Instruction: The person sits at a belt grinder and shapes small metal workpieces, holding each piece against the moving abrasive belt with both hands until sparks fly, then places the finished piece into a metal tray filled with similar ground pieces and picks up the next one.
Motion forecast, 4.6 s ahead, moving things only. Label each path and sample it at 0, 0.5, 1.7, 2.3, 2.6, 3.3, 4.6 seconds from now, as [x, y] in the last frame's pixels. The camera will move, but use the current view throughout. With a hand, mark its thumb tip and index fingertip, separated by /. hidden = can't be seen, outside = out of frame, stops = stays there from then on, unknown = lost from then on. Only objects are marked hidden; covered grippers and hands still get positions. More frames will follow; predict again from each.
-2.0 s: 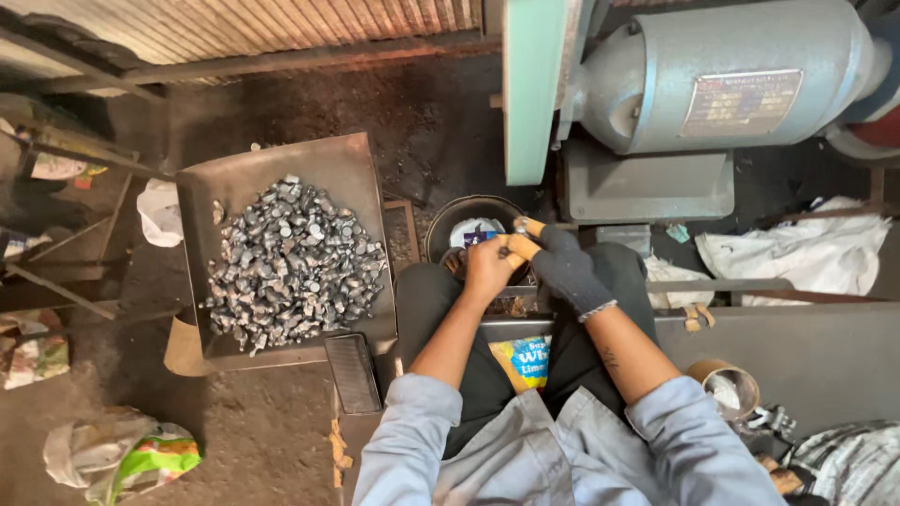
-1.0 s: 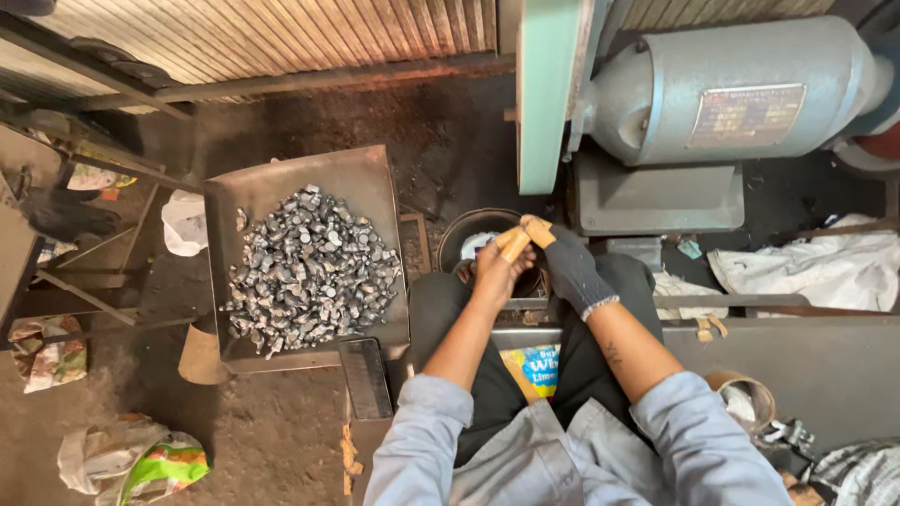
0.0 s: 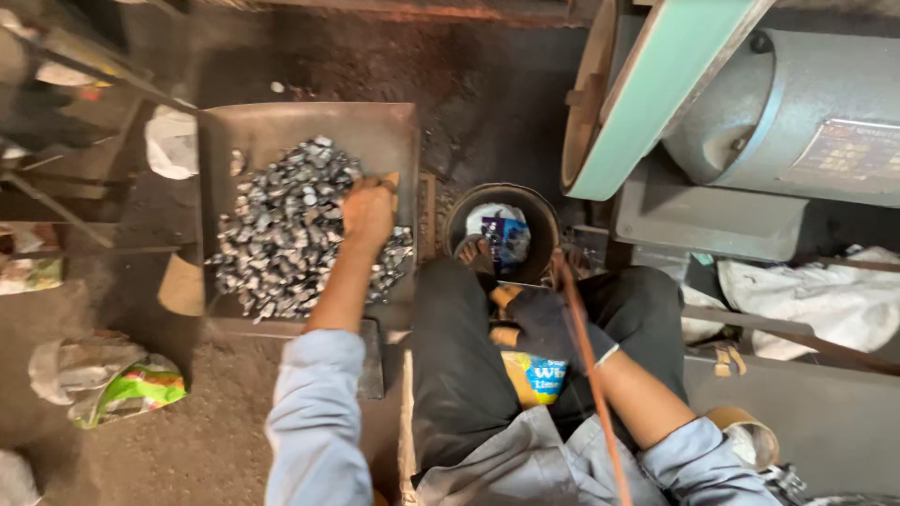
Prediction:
small metal workpiece: hidden [526, 271] [555, 254] [547, 189] [560, 229] [571, 206] [530, 217]
left hand: [392, 198]/[390, 185] [513, 279]/[519, 266] [560, 266]/[553, 258] [530, 192]/[530, 176] [556, 254]/[553, 244] [567, 232]/[564, 220] [526, 230]/[512, 206]
right hand: [501, 336]/[508, 303] [539, 281]/[533, 258] [557, 263]/[565, 247] [541, 206]/[533, 188] [560, 245]/[558, 231] [557, 215]/[574, 207] [540, 237]/[524, 196]

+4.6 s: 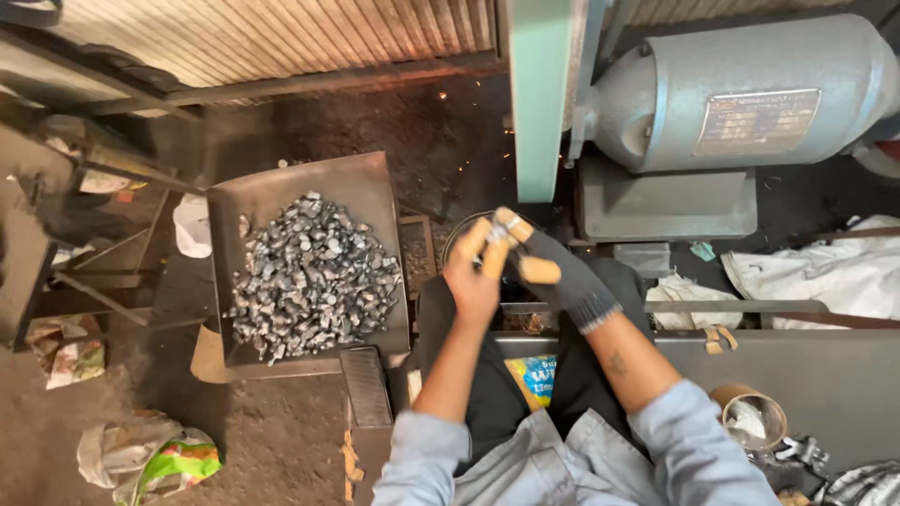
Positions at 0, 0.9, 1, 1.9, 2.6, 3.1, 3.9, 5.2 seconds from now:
small metal workpiece: hidden hidden hidden [499, 279] [551, 263] [535, 227] [515, 209] [536, 224]
left hand: [495, 242]/[480, 223] [455, 350]/[431, 339] [442, 356]/[415, 341] [479, 276]/[489, 263] [539, 278]/[549, 281] [537, 242]/[547, 243] [511, 212]/[510, 200] [535, 245]/[536, 230]
right hand: [508, 246]/[492, 215] [531, 324]/[532, 286] [531, 323]/[533, 287] [511, 303]/[515, 263] [547, 277]/[531, 265] [520, 248]/[517, 228] [514, 220]/[508, 217] [542, 226]/[535, 222]

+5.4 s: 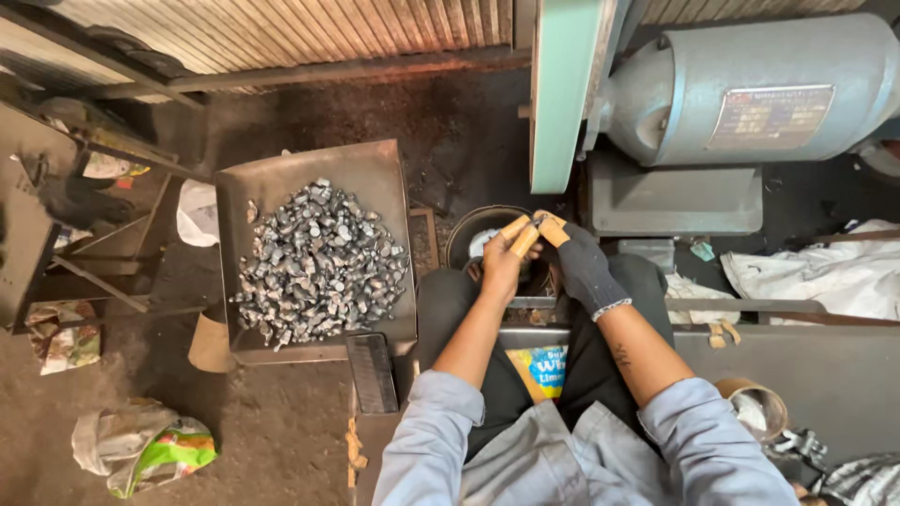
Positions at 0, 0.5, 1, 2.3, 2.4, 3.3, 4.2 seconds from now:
small metal workpiece: [536, 222] [512, 201] hidden hidden hidden hidden hidden
small metal workpiece: hidden hidden hidden [549, 279] [550, 284] [540, 260] [521, 221]
left hand: [529, 228]/[531, 217] [501, 202]/[497, 195] [378, 242]/[387, 228] [555, 301]/[562, 301] [556, 299]/[564, 298] [536, 274]/[538, 269] [524, 240]/[524, 234]
right hand: [546, 218]/[533, 215] [514, 231]/[503, 210] [487, 299]/[490, 267] [556, 278]/[540, 277] [556, 282]/[540, 282] [540, 274]/[549, 240] [525, 242]/[526, 212]

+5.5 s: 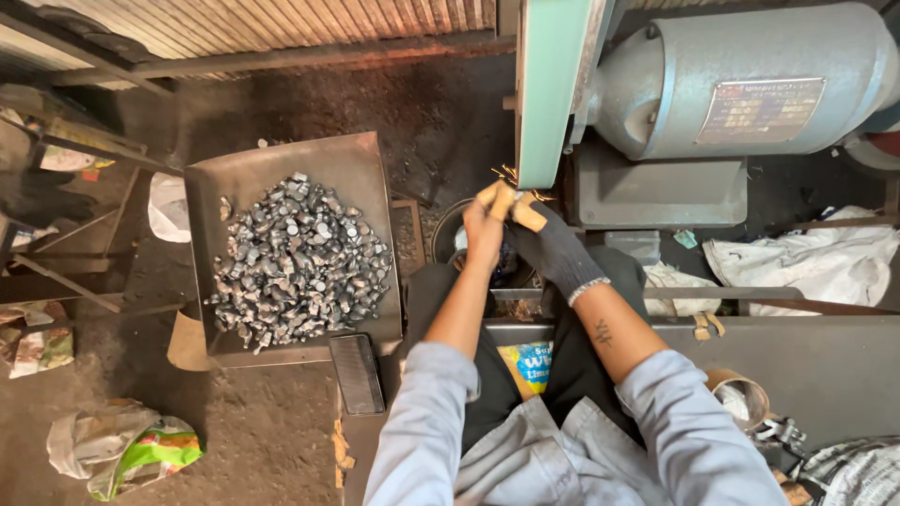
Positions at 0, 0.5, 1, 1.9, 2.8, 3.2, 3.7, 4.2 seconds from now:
small metal workpiece: hidden hidden [417, 199] [526, 202] [527, 208] [507, 205] [527, 196] [534, 208]
left hand: [506, 191]/[506, 181] [414, 212]/[405, 198] [440, 226]/[432, 206] [527, 198]/[540, 195] [523, 217]/[521, 201] [506, 228]/[510, 221] [538, 216]/[538, 214] [530, 230]/[528, 216]
right hand: [519, 206]/[504, 196] [500, 251]/[515, 224] [471, 278]/[485, 232] [511, 211]/[513, 211] [531, 225]/[517, 212] [507, 243]/[510, 200] [521, 202]/[517, 215] [533, 211]/[530, 203]

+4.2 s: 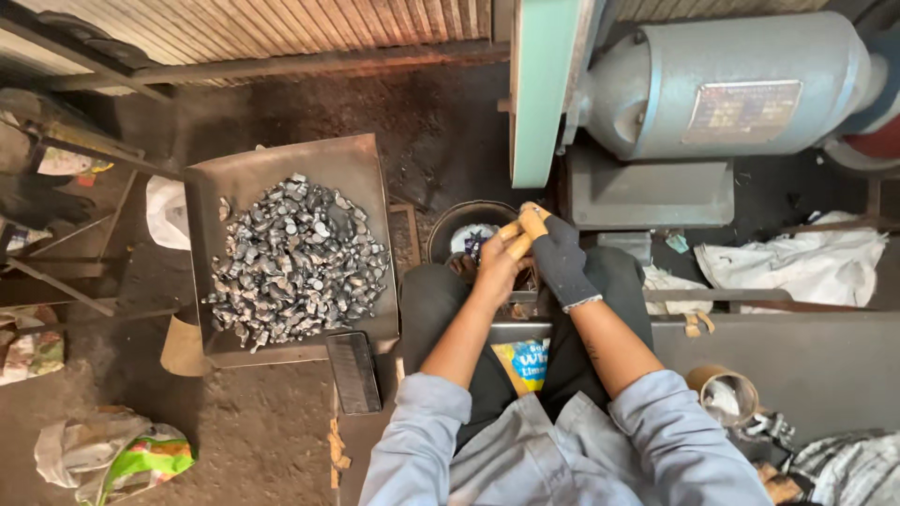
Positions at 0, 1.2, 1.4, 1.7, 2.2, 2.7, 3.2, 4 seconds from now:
small metal workpiece: hidden hidden [479, 238] [522, 260] [528, 208] [530, 238] [490, 194] [525, 202]
left hand: [523, 232]/[521, 219] [369, 209]/[365, 206] [464, 246]/[469, 237] [538, 276]/[550, 279] [516, 207]/[528, 206] [524, 253]/[512, 223] [485, 196]/[488, 190] [529, 227]/[531, 218]
right hand: [526, 213]/[523, 206] [472, 305]/[471, 275] [494, 261]/[485, 249] [526, 278]/[512, 257] [512, 212]/[508, 206] [526, 238]/[528, 230] [492, 222]/[482, 204] [520, 205]/[522, 204]

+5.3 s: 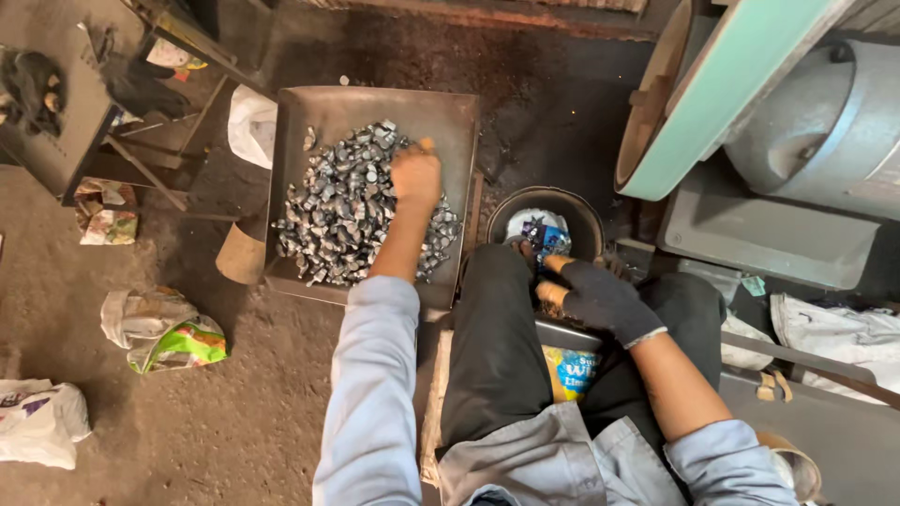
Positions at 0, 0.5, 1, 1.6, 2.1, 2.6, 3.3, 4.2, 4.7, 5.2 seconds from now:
small metal workpiece: hidden [470, 162] [602, 281] [623, 218] [626, 241] [579, 193] [616, 204] [595, 193] hidden hidden
left hand: [436, 162]/[428, 150] [488, 171]/[465, 136] [608, 294]/[618, 303] [615, 234]/[622, 232] [619, 269]/[614, 236] [578, 212]/[581, 198] [617, 229]/[618, 224] [587, 184]/[589, 172] [447, 172]/[448, 155] [594, 284]/[604, 284]
right hand: [540, 291]/[545, 261] [545, 304]/[555, 269] [623, 278]/[600, 272] [604, 236]/[604, 217] [626, 245]/[615, 240] [582, 244]/[586, 206] [616, 210]/[621, 204] [579, 233]/[585, 191] [538, 296]/[550, 261] [614, 272]/[591, 264]

